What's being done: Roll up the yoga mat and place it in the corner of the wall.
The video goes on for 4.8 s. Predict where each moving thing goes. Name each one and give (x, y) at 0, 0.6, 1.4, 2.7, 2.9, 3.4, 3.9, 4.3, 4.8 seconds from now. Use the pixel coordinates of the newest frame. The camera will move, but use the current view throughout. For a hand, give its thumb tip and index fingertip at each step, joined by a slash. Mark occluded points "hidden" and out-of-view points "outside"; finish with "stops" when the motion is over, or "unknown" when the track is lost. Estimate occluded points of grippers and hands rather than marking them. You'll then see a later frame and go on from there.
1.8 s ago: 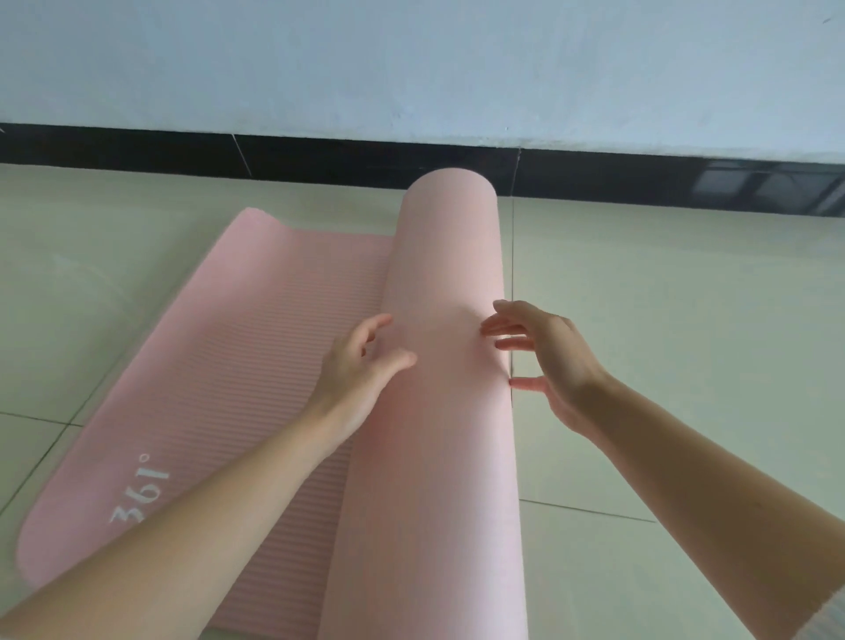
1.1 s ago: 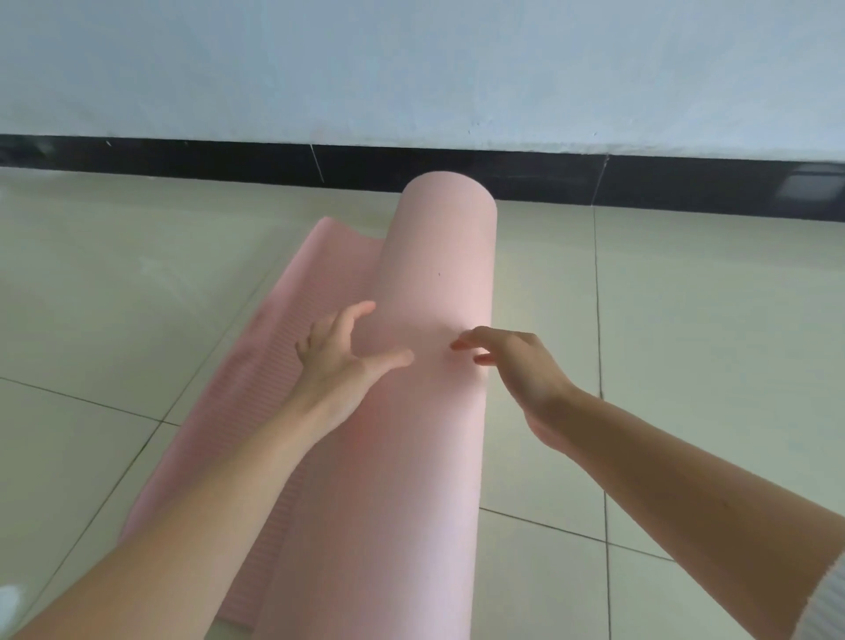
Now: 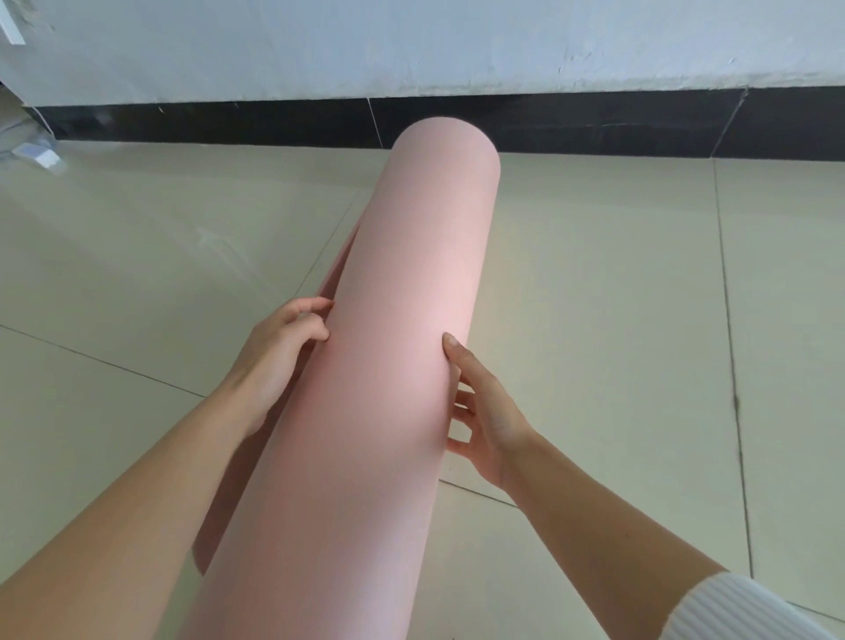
pink yoga mat: (383, 363) (727, 437) outside hidden hidden hidden hidden hidden hidden
left hand: (332, 332)/(347, 304) (582, 348)/(582, 349) (722, 327)/(691, 306) unknown
right hand: (438, 342)/(424, 361) (754, 362)/(729, 399) outside/(771, 437) unknown

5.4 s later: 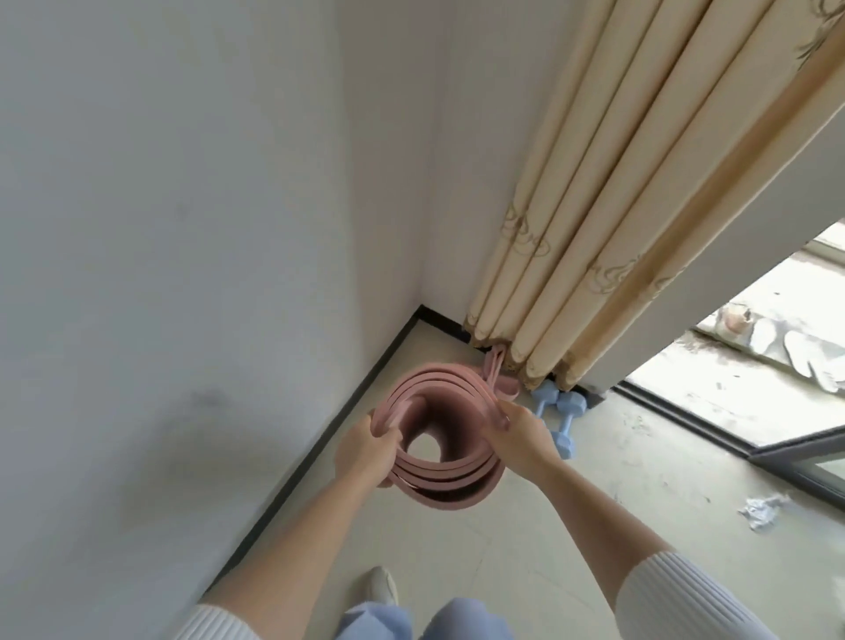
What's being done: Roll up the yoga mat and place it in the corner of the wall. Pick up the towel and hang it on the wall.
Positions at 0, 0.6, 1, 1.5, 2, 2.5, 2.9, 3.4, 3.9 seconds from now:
pink yoga mat: (442, 435) (445, 343) (443, 321) (435, 304) (438, 282) stops
left hand: (395, 427)/(385, 415) (431, 259)/(429, 261) (442, 257)/(431, 245) (424, 264)/(412, 257) (338, 334)/(314, 323) outside unknown
right hand: (485, 418)/(480, 415) (480, 258)/(479, 261) (467, 262)/(465, 253) (457, 264)/(453, 262) (369, 314)/(360, 302) outside unknown

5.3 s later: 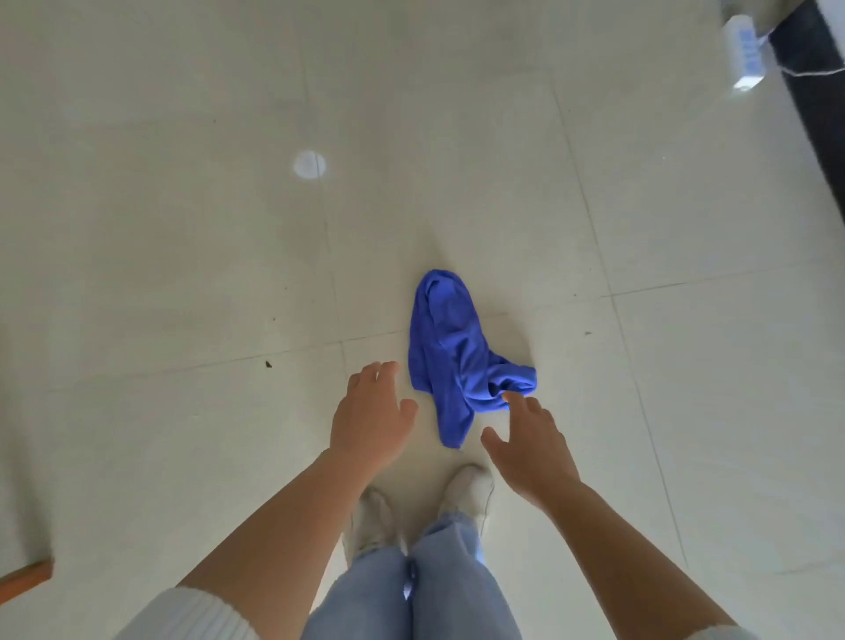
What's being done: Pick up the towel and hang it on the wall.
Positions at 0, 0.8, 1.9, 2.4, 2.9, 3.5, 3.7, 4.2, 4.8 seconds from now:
left hand: (404, 394)/(393, 358) (437, 305)/(442, 306) unknown
right hand: (489, 426)/(500, 397) (492, 333)/(499, 336) unknown

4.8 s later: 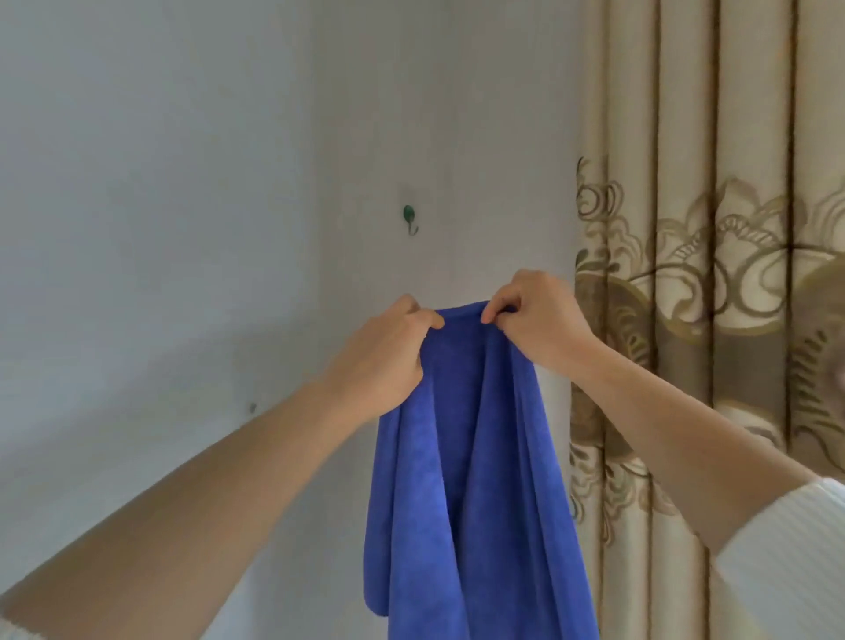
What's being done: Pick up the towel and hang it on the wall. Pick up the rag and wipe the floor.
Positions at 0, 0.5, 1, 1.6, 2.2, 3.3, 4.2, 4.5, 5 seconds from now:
blue towel: (469, 475) (425, 352) (429, 357) (434, 369) hidden hidden hidden hidden hidden
left hand: (408, 338)/(439, 314) (390, 256)/(405, 233) (402, 249)/(417, 242) (385, 321)/(391, 283) unknown
right hand: (511, 316)/(483, 323) (465, 241)/(452, 225) (438, 260)/(424, 257) (423, 277)/(420, 267) outside unknown

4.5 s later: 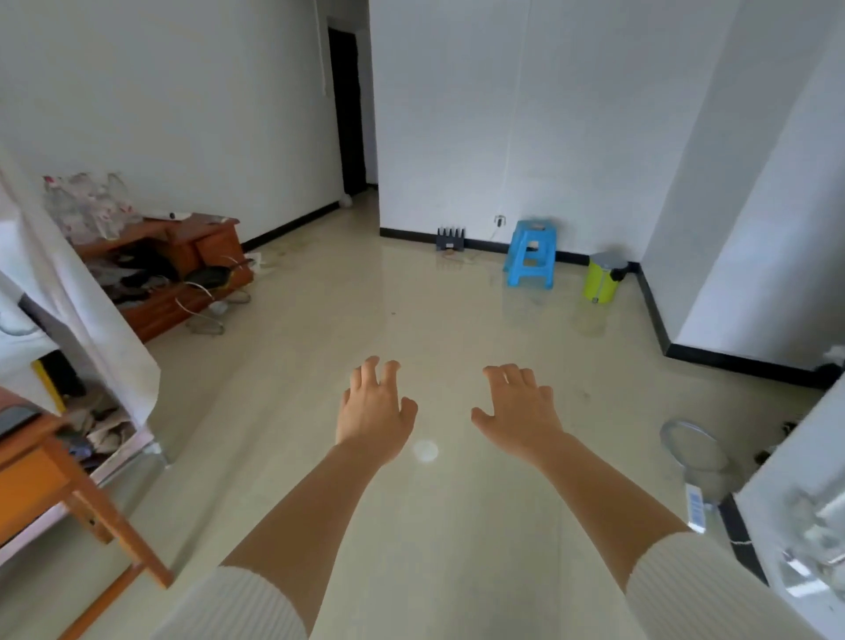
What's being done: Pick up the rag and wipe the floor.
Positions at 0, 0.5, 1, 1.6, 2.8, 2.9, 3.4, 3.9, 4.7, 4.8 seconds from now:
small grey-beige rag: (536, 224) (536, 224) (536, 224) (536, 224) (536, 224) (536, 224) (536, 229) (535, 223) (510, 196) (504, 197)
left hand: (405, 394)/(395, 362) (413, 215)/(409, 199) (470, 169)/(465, 158) (501, 160)/(498, 153) (534, 203)/(530, 204) (533, 208)/(529, 209) (532, 236)/(525, 234) (528, 228)/(524, 228) (507, 192)/(498, 193) (503, 193)/(494, 194)
right hand: (476, 405)/(487, 368) (455, 227)/(465, 210) (489, 178)/(498, 166) (514, 166)/(522, 158) (545, 203)/(548, 203) (544, 207)/(547, 209) (539, 226)/(541, 226) (537, 223)/(539, 221) (510, 194)/(512, 191) (505, 194)/(506, 190)

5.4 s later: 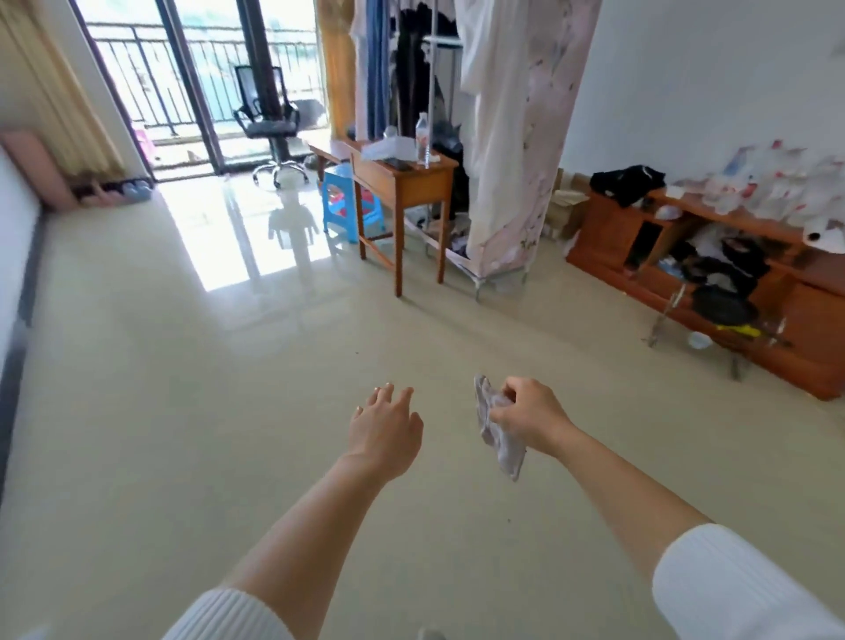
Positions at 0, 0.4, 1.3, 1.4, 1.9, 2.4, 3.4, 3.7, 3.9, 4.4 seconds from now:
small grey-beige rag: (499, 426) (326, 275) (188, 162) (187, 154) (184, 133) (170, 116) (121, 142) (113, 161) (121, 186) (115, 228)
left hand: (414, 408)/(408, 381) (261, 269)/(255, 256) (149, 153)/(140, 151) (153, 145)/(143, 145) (151, 130)/(141, 131) (142, 107)/(136, 109) (105, 150)/(103, 155) (108, 168)/(103, 173) (119, 194)/(114, 199) (119, 239)/(110, 242)
right hand: (498, 412)/(509, 410) (321, 261)/(322, 259) (189, 148)/(185, 146) (187, 141)/(185, 141) (182, 121)/(181, 121) (170, 106)/(168, 106) (118, 136)/(118, 135) (110, 156)/(111, 154) (117, 182)/(118, 179) (113, 222)/(111, 223)

